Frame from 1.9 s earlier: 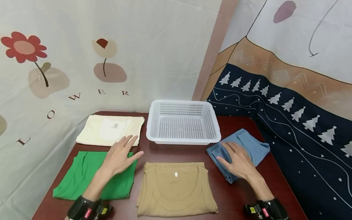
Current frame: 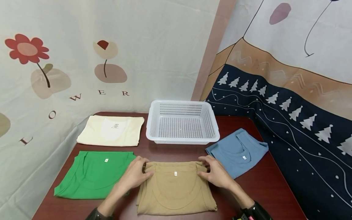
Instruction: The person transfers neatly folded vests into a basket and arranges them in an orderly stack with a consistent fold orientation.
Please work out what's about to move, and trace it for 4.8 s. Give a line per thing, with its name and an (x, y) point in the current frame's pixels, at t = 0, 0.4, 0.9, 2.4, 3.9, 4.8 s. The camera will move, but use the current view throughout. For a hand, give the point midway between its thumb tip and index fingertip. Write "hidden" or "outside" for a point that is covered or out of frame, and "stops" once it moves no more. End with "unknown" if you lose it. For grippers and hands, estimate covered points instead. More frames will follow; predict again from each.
tan folded vest: (176, 188) (176, 187) (176, 187) (176, 182) (180, 149) (181, 121)
left hand: (151, 169) (151, 171) (148, 175) (153, 173) (151, 138) (157, 110)
right hand: (200, 167) (202, 169) (202, 177) (205, 177) (210, 141) (209, 114)

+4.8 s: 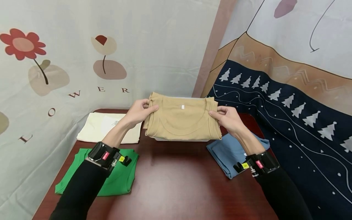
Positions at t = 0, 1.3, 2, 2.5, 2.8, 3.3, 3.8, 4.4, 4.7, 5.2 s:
left hand: (157, 107) (161, 108) (162, 113) (163, 115) (163, 117) (163, 120) (166, 123) (173, 118) (174, 118) (172, 116)
right hand: (211, 112) (205, 111) (206, 115) (204, 117) (204, 118) (203, 118) (203, 121) (197, 117) stops

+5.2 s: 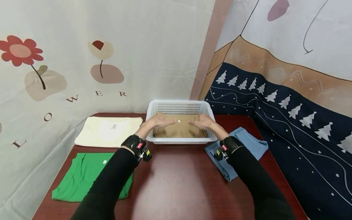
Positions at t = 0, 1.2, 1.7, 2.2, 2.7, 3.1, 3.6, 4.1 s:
left hand: (169, 118) (170, 118) (166, 124) (159, 130) (149, 137) (136, 141) (116, 146) (100, 152)
right hand: (195, 118) (191, 118) (189, 123) (184, 130) (174, 140) (164, 148) (147, 162) (132, 171)

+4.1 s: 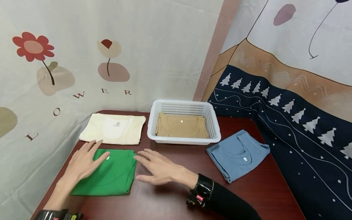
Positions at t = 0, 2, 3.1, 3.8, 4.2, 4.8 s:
green folded vest: (100, 172) (98, 171) (97, 171) (97, 172) (98, 172) (107, 172)
left hand: (104, 148) (77, 161) stops
right hand: (135, 168) (127, 167) (121, 167) (123, 167) (125, 167) (134, 168)

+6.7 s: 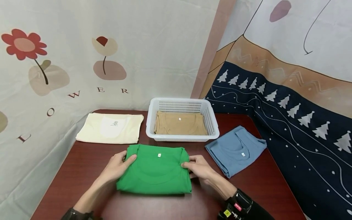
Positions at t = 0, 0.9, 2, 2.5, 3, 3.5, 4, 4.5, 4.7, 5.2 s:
green folded vest: (156, 169) (171, 167) (177, 144) (179, 133) (182, 124) (183, 115) (183, 112) (182, 112) (182, 113) (181, 118)
left hand: (134, 159) (148, 155) (153, 133) (156, 122) (159, 114) (162, 106) (159, 103) (160, 103) (160, 104) (161, 107)
right hand: (181, 166) (197, 164) (204, 140) (205, 128) (207, 119) (208, 111) (207, 106) (204, 105) (203, 107) (204, 112)

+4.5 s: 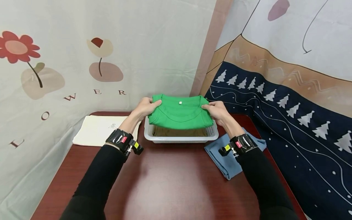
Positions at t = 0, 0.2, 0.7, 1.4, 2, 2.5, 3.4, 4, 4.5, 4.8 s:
green folded vest: (180, 113) (180, 114) (180, 119) (179, 122) stops
left hand: (158, 105) (158, 106) (159, 109) (162, 113) (162, 119) (161, 121) (160, 123) (162, 124) (166, 122) (167, 123)
right hand: (203, 106) (202, 108) (202, 113) (201, 116) (201, 119) (202, 119) (201, 121) (200, 122) (197, 119) (197, 119)

